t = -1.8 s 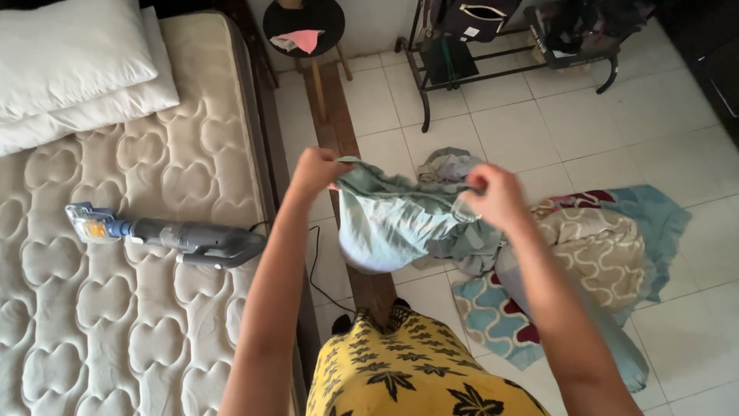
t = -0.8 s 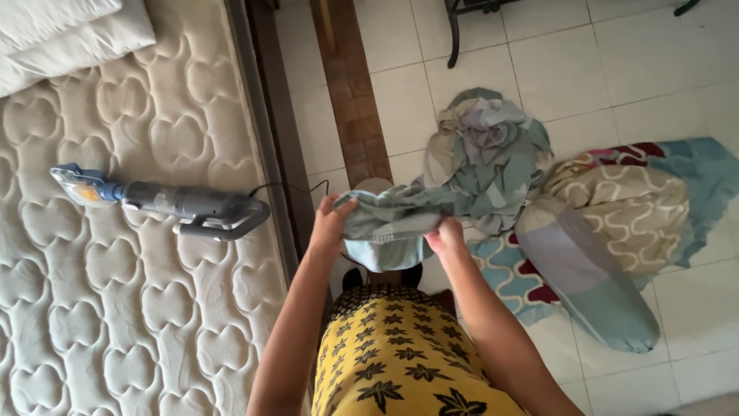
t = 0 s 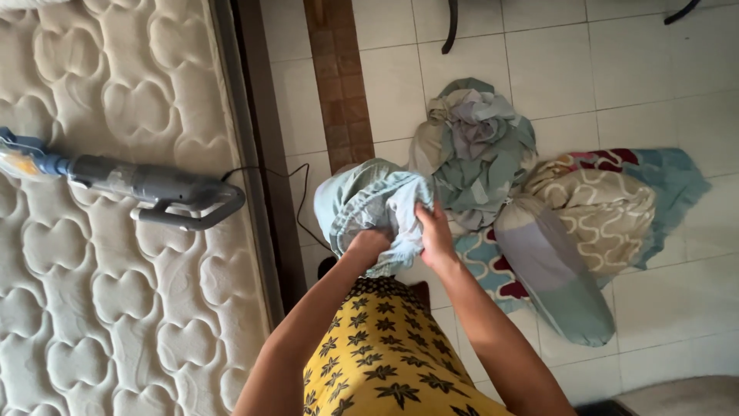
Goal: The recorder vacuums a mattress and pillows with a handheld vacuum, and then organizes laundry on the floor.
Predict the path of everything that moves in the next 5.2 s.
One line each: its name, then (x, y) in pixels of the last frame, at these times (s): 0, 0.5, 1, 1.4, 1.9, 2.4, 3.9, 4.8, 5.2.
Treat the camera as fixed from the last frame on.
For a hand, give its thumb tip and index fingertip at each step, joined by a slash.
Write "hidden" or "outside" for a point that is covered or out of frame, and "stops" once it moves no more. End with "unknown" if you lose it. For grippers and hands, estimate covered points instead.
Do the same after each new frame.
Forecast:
white bolster pillow: hidden hidden (403, 234) (410, 242) (421, 311) (448, 238) (492, 223) (625, 118) (578, 176)
green and lilac bolster cover: (372, 214) (371, 193) (365, 202) (365, 222) (356, 305) (444, 294) (426, 318) (419, 180) (419, 270)
left hand: (373, 249)/(377, 246) (381, 193)/(376, 175) (388, 225)/(393, 213) (381, 286)/(388, 289) (413, 368)/(420, 370) (413, 237)/(428, 226) (466, 240)/(479, 194) (436, 233)/(457, 212) (408, 189)/(402, 164)
right hand: (420, 206)/(417, 194) (440, 195)/(451, 167) (401, 200)/(389, 186) (420, 179)/(413, 167) (384, 260)/(367, 261) (484, 243)/(496, 229) (487, 220)/(509, 182) outside outside/(716, 114)

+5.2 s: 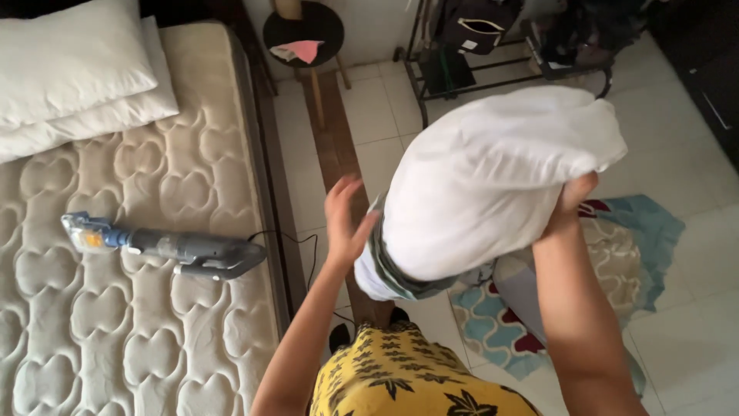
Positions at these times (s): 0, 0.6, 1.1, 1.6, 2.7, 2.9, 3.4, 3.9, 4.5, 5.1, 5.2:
white bolster pillow: (485, 179) (515, 174) (440, 117) (367, 130) (247, 116) (250, 126) (216, 91) (285, 99) (291, 111) (307, 142) (309, 144)
green and lilac bolster cover: (387, 275) (423, 307) (421, 289) (407, 276) (393, 231) (393, 232) (363, 256) (393, 263) (424, 249) (435, 285) (435, 287)
left hand: (377, 222)/(369, 202) (395, 253)/(398, 202) (425, 202)/(412, 180) (335, 180)/(342, 159) (161, 137)/(176, 104) (145, 147)/(162, 113) (142, 131)/(151, 101) (223, 93)/(241, 73) (242, 115)/(256, 90) (213, 126)/(235, 106) (213, 125)/(233, 107)
right hand: (579, 145)/(554, 122) (598, 136)/(586, 113) (444, 231)/(463, 222) (462, 226)/(466, 213) (467, 265)/(468, 268) (486, 280)/(489, 281) (457, 232)/(457, 230) (416, 270)/(415, 271) (412, 258)/(414, 248) (468, 264)/(467, 257) (470, 262)/(468, 257)

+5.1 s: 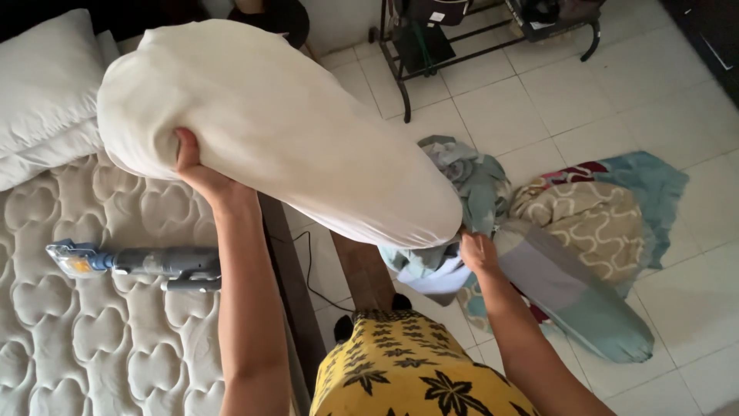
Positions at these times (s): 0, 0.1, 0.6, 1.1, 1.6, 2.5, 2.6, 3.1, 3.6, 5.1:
white bolster pillow: (277, 136) (280, 138) (216, 134) (156, 169) (6, 383) outside outside outside (2, 352) (34, 336)
green and lilac bolster cover: (433, 266) (434, 268) (501, 240) (471, 190) (471, 190) hidden hidden hidden hidden hidden
gray and blue handheld vacuum: (156, 261) (156, 261) (156, 261) (156, 261) (122, 274) (92, 285) (97, 280) (62, 293) (95, 286) (120, 300)
left hand: (177, 131)/(199, 109) (178, 130)/(198, 110) (121, 129)/(136, 99) (63, 197)/(88, 149) outside (209, 361)/(200, 414) (199, 363)/(202, 397) outside (217, 318)/(233, 331) (207, 291)/(224, 298)
right hand: (464, 241)/(463, 235) (466, 240)/(465, 235) (498, 198)/(506, 193) (413, 198)/(406, 177) (265, 257)/(256, 252) (256, 267)/(251, 249) (257, 269)/(255, 251) (230, 249)/(241, 246) (245, 217)/(260, 231) (246, 233)/(262, 245)

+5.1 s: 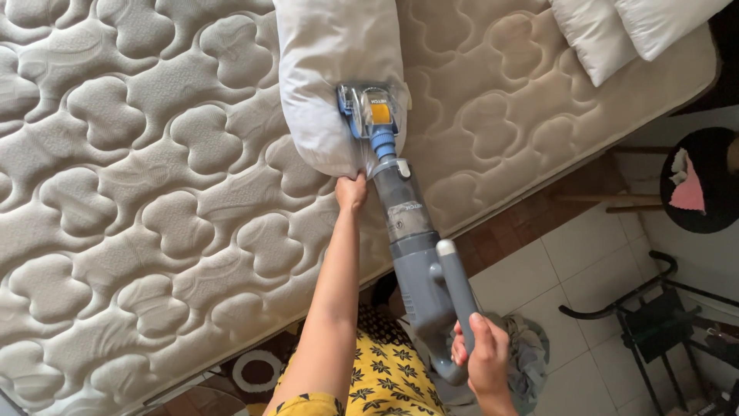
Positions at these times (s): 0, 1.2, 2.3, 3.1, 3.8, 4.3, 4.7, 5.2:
white bolster pillow: (335, 64) (315, 64) (307, 61) (340, 50) (339, 31) (337, 17) (340, 5) outside
gray and blue handheld vacuum: (412, 237) (374, 172) (330, 90) (425, 76) outside outside outside outside
left hand: (363, 167)/(353, 179) (367, 164)/(359, 179) (353, 238)/(352, 242) (391, 161)/(386, 166) stops
right hand: (478, 315)/(460, 330) (440, 240)/(450, 208) (418, 135)/(433, 105) (457, 171)/(469, 141) (435, 80)/(450, 52) (431, 23)/outside outside outside

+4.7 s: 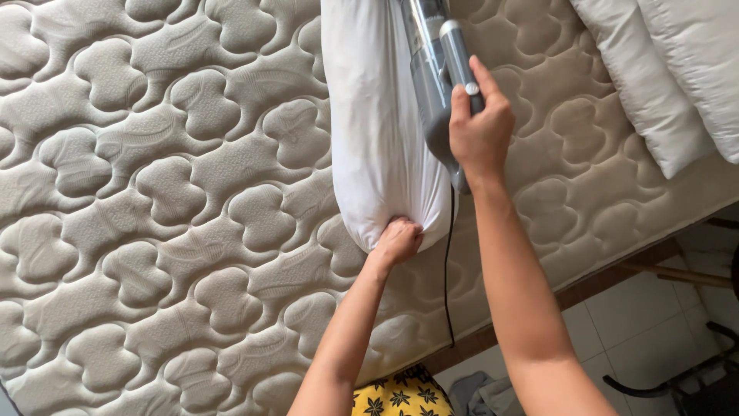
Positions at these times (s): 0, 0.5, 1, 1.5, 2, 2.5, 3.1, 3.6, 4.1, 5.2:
white bolster pillow: (379, 116) (378, 110) (371, 135) (395, 154) (416, 162) (416, 160) (412, 149) (401, 168) (396, 156) (401, 161)
gray and blue handheld vacuum: (433, 64) (426, 26) (467, 62) (536, 359) (506, 348) (481, 324) (463, 288) (444, 245) (434, 187) (442, 84)
left hand: (421, 237)/(418, 237) (421, 237)/(418, 240) (372, 247)/(353, 231) (421, 245)/(411, 245) (426, 250)/(419, 250) (429, 249)/(419, 251) (432, 251)/(423, 253) (432, 256)/(425, 257) (431, 264)/(424, 264) (425, 269)/(420, 267)
right hand: (462, 86)/(477, 58) (444, 23)/outside (512, 61)/(520, 31) outside outside/(572, 399) (523, 402)/(533, 364) (488, 356)/(499, 320) (472, 302)/(487, 273) (455, 232)/(472, 205) (461, 78)/(479, 53)

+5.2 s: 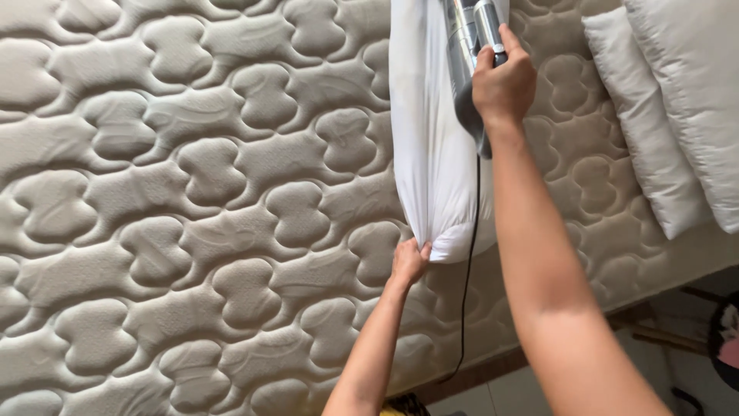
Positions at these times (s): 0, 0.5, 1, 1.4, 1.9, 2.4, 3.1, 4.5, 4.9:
white bolster pillow: (430, 121) (449, 138) (427, 161) (418, 163) (427, 155) (444, 142) (428, 151) (389, 149) (365, 121)
gray and blue handheld vacuum: (471, 52) (562, 154) (588, 365) (491, 392) (472, 336) (452, 273) (448, 207) (528, 122) (586, 206)
left hand: (430, 242)/(423, 241) (430, 199)/(432, 187) (438, 268)/(426, 267) (433, 274)/(425, 269) (436, 279)/(432, 276) (437, 280)/(433, 279) (433, 285)/(430, 281) (311, 201)/(326, 197) (421, 217)/(427, 197)
right hand: (491, 46)/(508, 25) (634, 177)/(638, 144) outside outside (519, 415)/(534, 389) (492, 339)/(508, 315) (483, 258)/(503, 235) (589, 144)/(614, 113) (653, 280)/(665, 252)

